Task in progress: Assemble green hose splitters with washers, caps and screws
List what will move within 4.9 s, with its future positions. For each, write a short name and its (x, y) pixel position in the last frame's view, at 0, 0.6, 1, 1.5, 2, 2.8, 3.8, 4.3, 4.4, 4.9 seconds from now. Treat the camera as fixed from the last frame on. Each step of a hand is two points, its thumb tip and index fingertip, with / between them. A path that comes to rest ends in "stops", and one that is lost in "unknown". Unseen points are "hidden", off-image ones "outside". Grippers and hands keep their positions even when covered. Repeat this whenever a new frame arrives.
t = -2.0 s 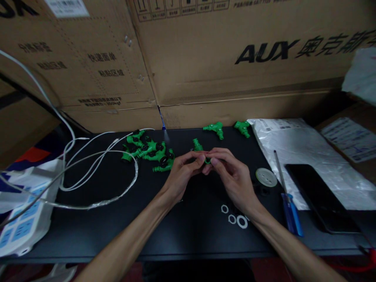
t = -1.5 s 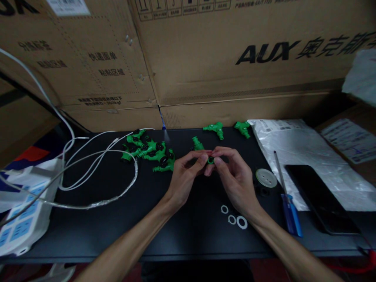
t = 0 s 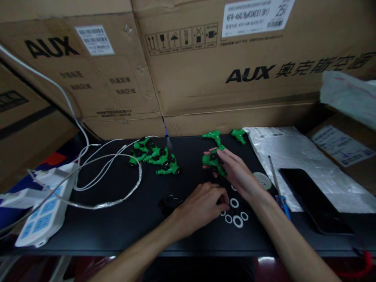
green hose splitter: (214, 161) (192, 178) (193, 180) (194, 181) (197, 178) (198, 176) (193, 165) (191, 169) (189, 169) (187, 169)
white washer: (234, 203) (234, 203) (234, 203) (234, 203) (234, 203) (234, 203) (234, 203) (234, 203) (233, 203) (199, 158)
left hand: (230, 210)/(230, 206) (190, 161)/(190, 163) (192, 166)/(194, 169) (195, 168)/(193, 170) (193, 166)/(199, 162) (193, 164)/(199, 163) (196, 173)/(193, 157) (191, 164)/(197, 156) (188, 161)/(195, 154) (184, 155)/(195, 153)
right hand: (217, 150)/(211, 151) (187, 167)/(185, 173) (190, 166)/(181, 174) (192, 167)/(182, 176) (194, 166)/(187, 173) (195, 162)/(188, 171) (217, 174)/(216, 171) (233, 201)/(234, 203) (231, 201)/(232, 202) (201, 156)/(199, 160)

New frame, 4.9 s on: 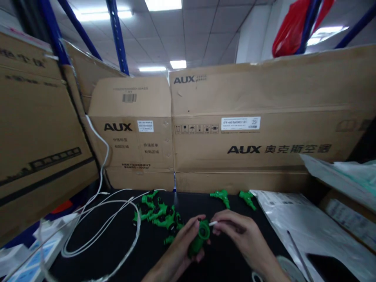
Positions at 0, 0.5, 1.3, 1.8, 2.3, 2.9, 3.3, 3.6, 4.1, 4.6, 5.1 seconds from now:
green hose splitter: (199, 237) (198, 238) (202, 229) (200, 232) (200, 229) (201, 227) (202, 226) (202, 228) (202, 235) (197, 240) (198, 242)
white washer: (213, 224) (206, 230) (203, 235) (205, 240) (204, 237) (206, 236) (206, 235) (203, 227) (204, 229) hidden hidden
black threaded cap: (274, 275) (274, 275) (274, 275) (274, 275) (274, 275) (274, 275) (274, 275) outside outside (207, 235) (211, 240)
left hand: (198, 218)/(207, 216) (198, 221)/(205, 221) (204, 237)/(200, 214) (202, 243)/(204, 219) (203, 241)/(202, 219) (205, 239)/(199, 218) (205, 235)/(201, 218) (203, 226)/(197, 208) (198, 220)/(203, 214) (201, 228)/(198, 218) (204, 233)/(203, 229)
right hand: (215, 223)/(213, 226) (215, 245)/(204, 236) (207, 239)/(203, 226) (206, 244)/(201, 230) (205, 241)/(206, 233) (207, 243)/(209, 246) (206, 237)/(210, 242) (257, 261)/(256, 262) outside (211, 239)/(202, 230) (214, 249)/(206, 234)

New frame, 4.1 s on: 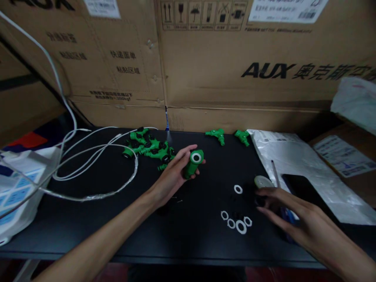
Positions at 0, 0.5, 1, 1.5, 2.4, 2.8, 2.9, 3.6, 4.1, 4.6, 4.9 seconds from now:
black threaded cap: (260, 201) (198, 162) (202, 166) (201, 166) (205, 160) (206, 163) (208, 166) stops
left hand: (191, 151)/(196, 146) (193, 157)/(190, 151) (196, 161)/(195, 159) (195, 161)/(194, 158) (194, 150)/(199, 154) (196, 155)/(202, 159) (198, 158)/(202, 159) (196, 160)/(195, 160) (198, 161)/(197, 157) (196, 159)/(195, 154) (197, 162)/(195, 154)
right hand: (257, 207)/(252, 195) (203, 165)/(195, 158) (205, 173)/(199, 162) (207, 171)/(198, 162) (216, 166)/(202, 158) (211, 169)/(202, 157) (213, 166)/(205, 160) (208, 175)/(201, 163) (206, 173)/(202, 163) (205, 173)/(204, 162) (204, 169)/(206, 169)

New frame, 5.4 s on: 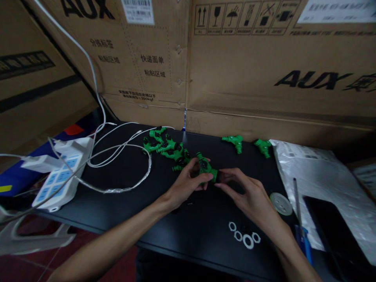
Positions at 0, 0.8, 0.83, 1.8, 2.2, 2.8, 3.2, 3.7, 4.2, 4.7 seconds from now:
green hose splitter: (206, 169) (207, 171) (207, 172) (206, 175) (206, 175) (207, 178) (209, 179) (209, 179) (205, 182) (206, 182)
small white washer: (233, 226) (233, 226) (233, 226) (233, 226) (233, 226) (233, 226) (233, 226) (236, 181) (219, 180) (217, 180)
left hand: (214, 175)/(210, 163) (216, 178)/(213, 165) (216, 178)/(213, 165) (212, 169)/(215, 165) (211, 168)/(215, 165) (213, 168)/(216, 177) (212, 167)/(217, 174) (216, 165)/(218, 177) (215, 168)/(215, 182) (216, 170)/(216, 182)
right hand: (217, 185)/(218, 176) (218, 184)/(222, 185) (219, 184)/(222, 185) (218, 189)/(218, 173) (216, 190)/(219, 175) (223, 194)/(225, 185) (234, 231)/(229, 225) (239, 190)/(232, 186) (223, 189)/(219, 184) (221, 191)/(216, 182)

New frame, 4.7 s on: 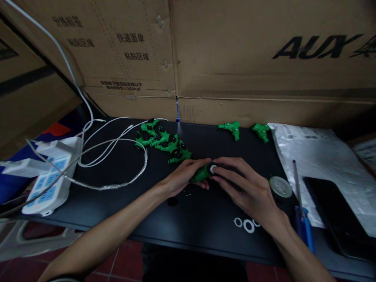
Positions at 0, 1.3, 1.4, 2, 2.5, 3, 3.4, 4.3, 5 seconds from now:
green hose splitter: (202, 172) (203, 175) (203, 175) (203, 174) (203, 174) (203, 174) (202, 174) (208, 164) (211, 163)
left hand: (212, 159)/(213, 172) (214, 162)/(215, 173) (214, 162)/(215, 172) (213, 161)/(215, 172) (213, 161)/(216, 170) (212, 160)/(214, 172) (213, 160)/(214, 172) (210, 157)/(213, 150) (213, 161)/(211, 150)
right hand: (218, 179)/(212, 171) (219, 180)/(214, 176) (219, 181)/(215, 176) (220, 181)/(213, 173) (219, 182)/(212, 174) (222, 183)/(215, 174) (222, 182)/(213, 174) (223, 178)/(211, 169) (217, 172)/(219, 162)

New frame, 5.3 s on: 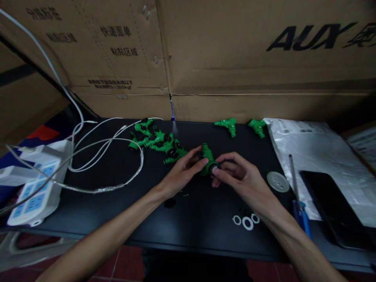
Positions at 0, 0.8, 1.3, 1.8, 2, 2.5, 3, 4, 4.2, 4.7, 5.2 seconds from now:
green hose splitter: (207, 160) (206, 158) (206, 158) (206, 161) (207, 166) (204, 156) (203, 157) (204, 165) (203, 168) (186, 165) (169, 152)
small white washer: (214, 170) (215, 168) (214, 168) (212, 165) (210, 164) (216, 166) hidden hidden hidden hidden hidden
left hand: (208, 160)/(205, 147) (207, 159)/(204, 146) (207, 161)/(204, 146) (207, 157)/(208, 151) (207, 157)/(210, 159) (208, 161)/(208, 146) (208, 163)/(209, 149) (198, 152)/(202, 163) (192, 148)/(197, 154) (199, 176)/(202, 164) (173, 177)/(184, 165)
right hand: (213, 170)/(217, 163) (215, 170)/(218, 165) (214, 170)/(220, 170) (214, 170)/(219, 168) (213, 174)/(215, 162) (216, 168)/(212, 158) (216, 169)/(215, 163) (210, 173)/(212, 166) (210, 174)/(211, 166) (215, 163)/(215, 163) (226, 132)/(230, 127)

